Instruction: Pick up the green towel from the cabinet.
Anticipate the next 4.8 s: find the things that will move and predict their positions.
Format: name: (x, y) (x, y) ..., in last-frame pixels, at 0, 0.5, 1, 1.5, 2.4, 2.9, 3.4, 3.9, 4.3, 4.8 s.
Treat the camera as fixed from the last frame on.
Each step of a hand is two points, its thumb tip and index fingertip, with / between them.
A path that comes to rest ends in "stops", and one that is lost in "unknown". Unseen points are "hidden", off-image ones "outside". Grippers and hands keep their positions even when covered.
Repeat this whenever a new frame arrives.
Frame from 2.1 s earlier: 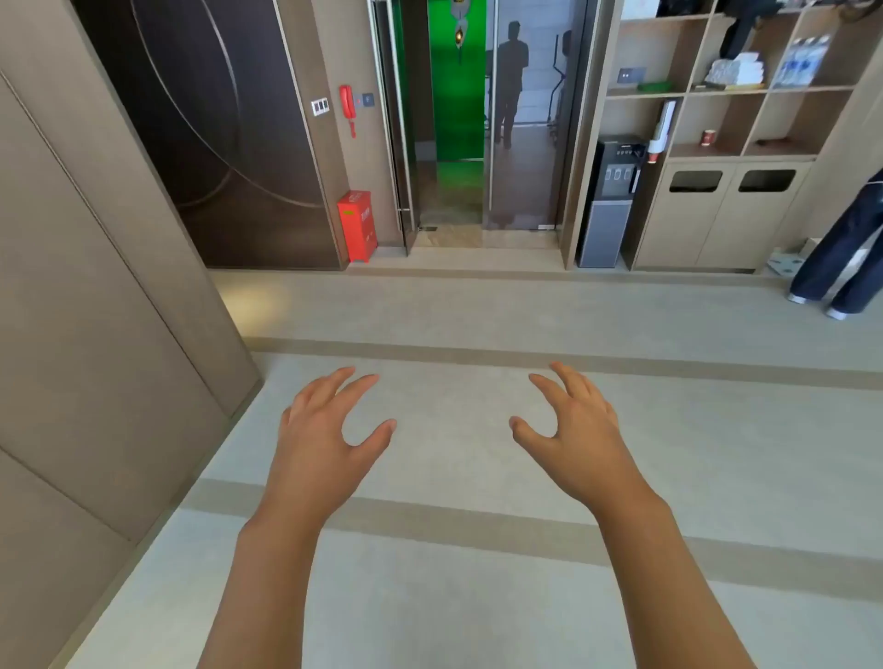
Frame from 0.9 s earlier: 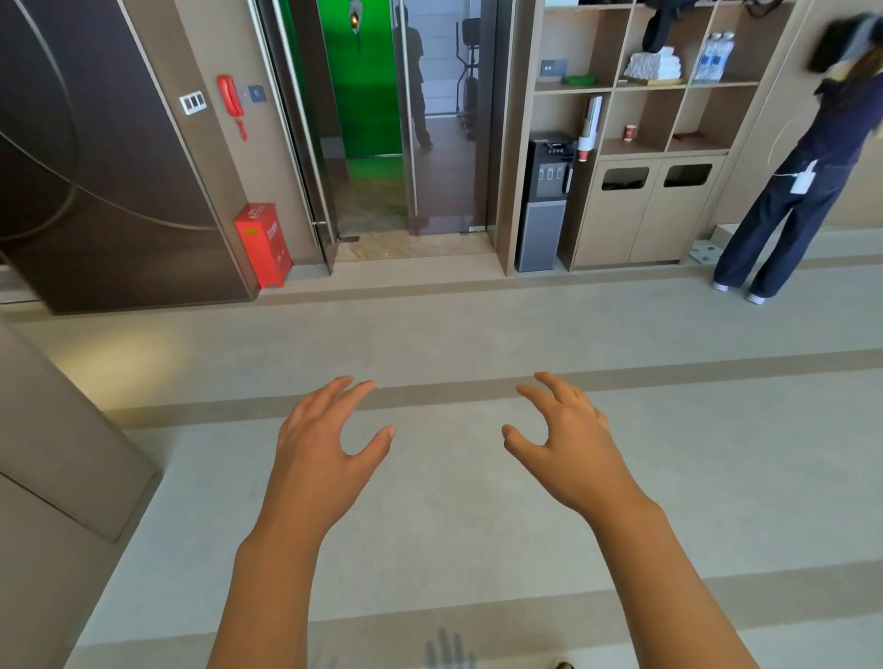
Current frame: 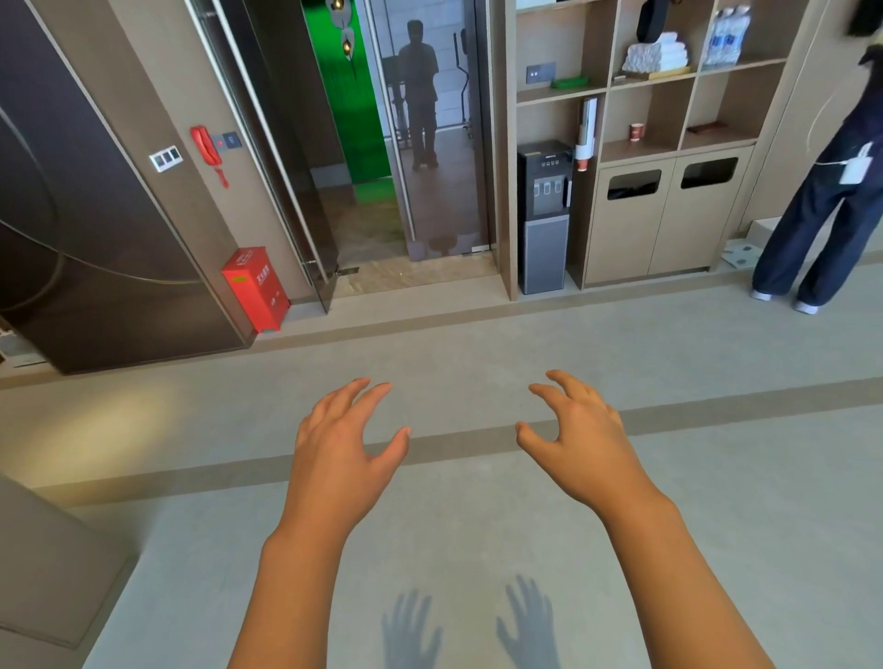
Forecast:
left hand: (403, 426)/(388, 382) (426, 336)/(423, 315) (415, 270)/(416, 259) (432, 247)/(432, 236) (529, 183)/(528, 175) (526, 155)/(527, 148) (517, 140)/(519, 133) (538, 129)/(539, 123) (555, 121)/(555, 117) (553, 111)/(553, 107)
right hand: (521, 421)/(532, 383) (516, 342)/(523, 324) (484, 272)/(491, 262) (490, 248)/(493, 239) (572, 190)/(576, 182) (563, 163)/(568, 156) (549, 144)/(553, 138) (568, 131)/(571, 125) (584, 125)/(585, 119) (575, 120)/(576, 114)

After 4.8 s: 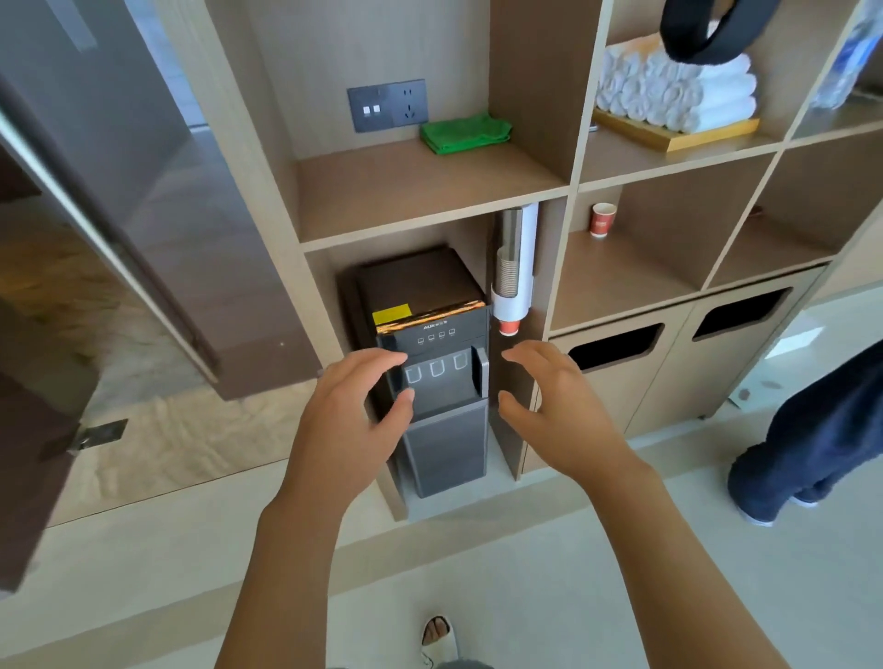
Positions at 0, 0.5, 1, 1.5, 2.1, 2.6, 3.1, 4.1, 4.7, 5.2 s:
green towel: (466, 132) (466, 132) (466, 132) (466, 132) (461, 127) (462, 129) (451, 150) (416, 190) (399, 202) (392, 209)
left hand: (407, 389)/(406, 354) (393, 265)/(396, 241) (408, 201)/(411, 183) (444, 130)/(441, 113) (450, 150)/(442, 126) (452, 152)/(445, 140) (440, 177)/(434, 163) (401, 190)/(400, 187) (404, 196)/(380, 187) (396, 223)/(365, 201)
right hand: (502, 393)/(504, 354) (460, 271)/(464, 248) (459, 196)/(461, 176) (470, 135)/(469, 113) (459, 135)/(463, 117) (463, 146)/(465, 134) (449, 170)/(452, 155) (430, 186)/(426, 178) (409, 185)/(390, 177) (391, 212)/(361, 192)

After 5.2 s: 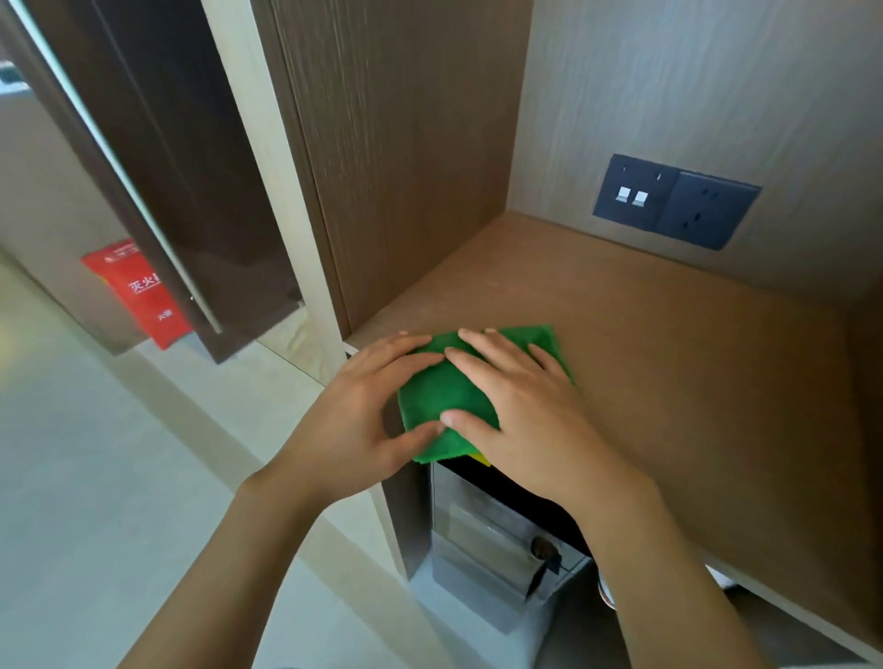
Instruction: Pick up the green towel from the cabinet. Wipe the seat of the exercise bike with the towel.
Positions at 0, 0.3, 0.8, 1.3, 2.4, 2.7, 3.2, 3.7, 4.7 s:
green towel: (469, 389) (474, 399) (401, 435) outside outside outside hidden hidden hidden
left hand: (444, 422)/(440, 354) (416, 430)/(413, 372) (286, 493)/(289, 433) outside unknown
right hand: (442, 405)/(444, 338) (456, 426)/(450, 363) (430, 464)/(405, 422) (40, 587)/outside outside outside unknown

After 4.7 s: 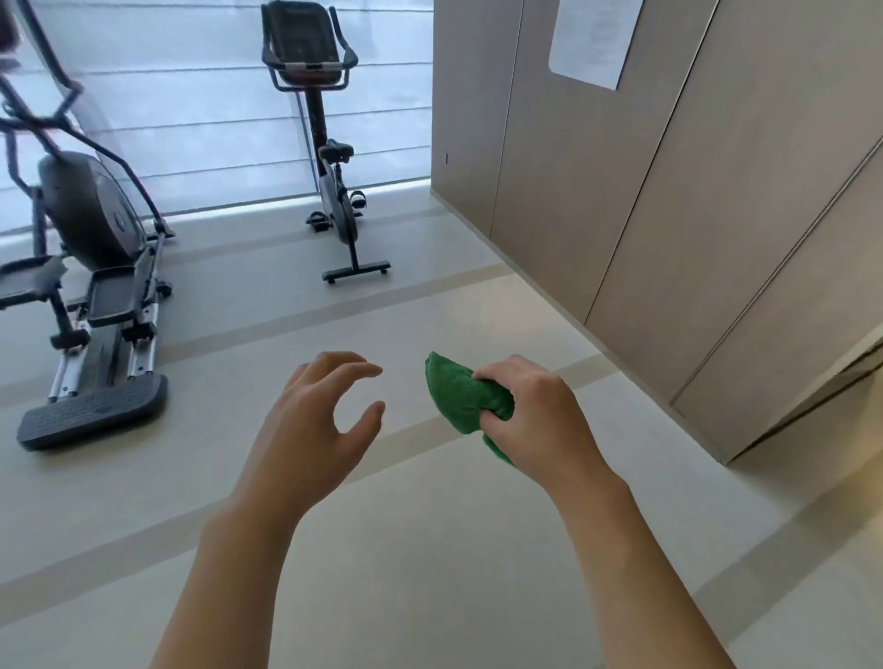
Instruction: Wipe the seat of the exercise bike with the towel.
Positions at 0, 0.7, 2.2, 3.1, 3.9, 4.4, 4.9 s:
green towel: (469, 397) (442, 292) (324, 163) (302, 144) (276, 127) (303, 107) (311, 99)
left hand: (380, 406)/(381, 373) (384, 288)/(382, 269) (307, 165)/(308, 152) (285, 131)/(284, 123) (252, 117)/(253, 111) (283, 99)/(283, 95) (301, 95)/(300, 91)
right hand: (494, 414)/(473, 384) (458, 303)/(445, 283) (319, 167)/(314, 152) (309, 145)/(304, 139) (285, 129)/(281, 122) (311, 109)/(307, 102) (318, 105)/(314, 98)

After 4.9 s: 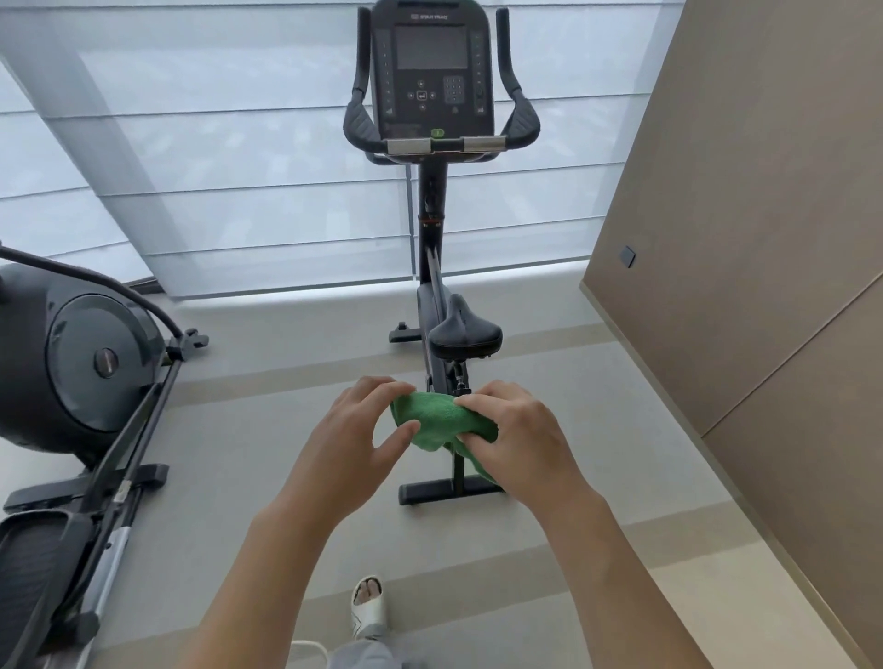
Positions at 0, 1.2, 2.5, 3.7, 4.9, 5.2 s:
green towel: (444, 422) (415, 291) (467, 316) (476, 325) (483, 323) (470, 315)
left hand: (411, 422)/(412, 388) (410, 270)/(420, 261) (428, 301)/(437, 298) (420, 315)/(431, 314) (424, 334)/(438, 326) (422, 333)/(438, 325)
right hand: (466, 436)/(455, 400) (443, 297)/(435, 285) (447, 330)/(459, 317) (463, 334)/(467, 316) (469, 325)/(485, 311) (451, 306)/(473, 298)

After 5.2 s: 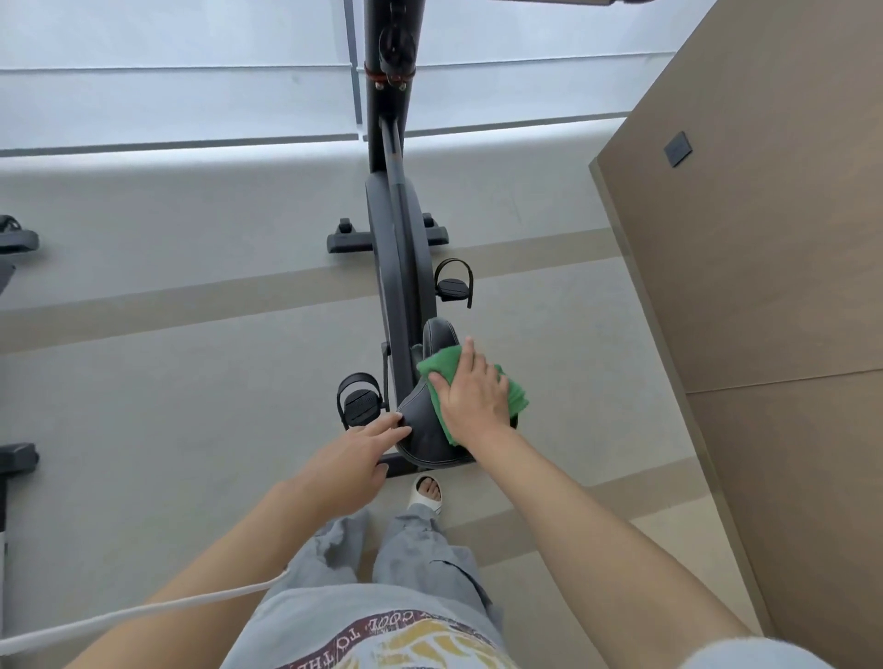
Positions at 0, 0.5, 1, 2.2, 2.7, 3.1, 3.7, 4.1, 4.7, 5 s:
green towel: (466, 386) (431, 341) (439, 415) (477, 400) (473, 397) (487, 409) (497, 406) (484, 441) (448, 419) (455, 369)
left hand: (380, 457)/(409, 421) (362, 458)/(386, 424) (345, 445)/(366, 419) (380, 459)/(409, 424) (393, 445)/(415, 420) (389, 453)/(417, 420) (380, 462)/(415, 423) (357, 458)/(416, 426) (329, 409)/(369, 394) (317, 416)/(355, 395)
right hand: (434, 369)/(473, 339) (408, 363)/(415, 333) (394, 463)/(392, 414) (461, 380)/(482, 362) (473, 374)/(478, 373) (461, 406)/(509, 387) (494, 392)/(510, 389) (463, 432)/(506, 424) (389, 410)/(432, 379) (412, 347)/(454, 319)

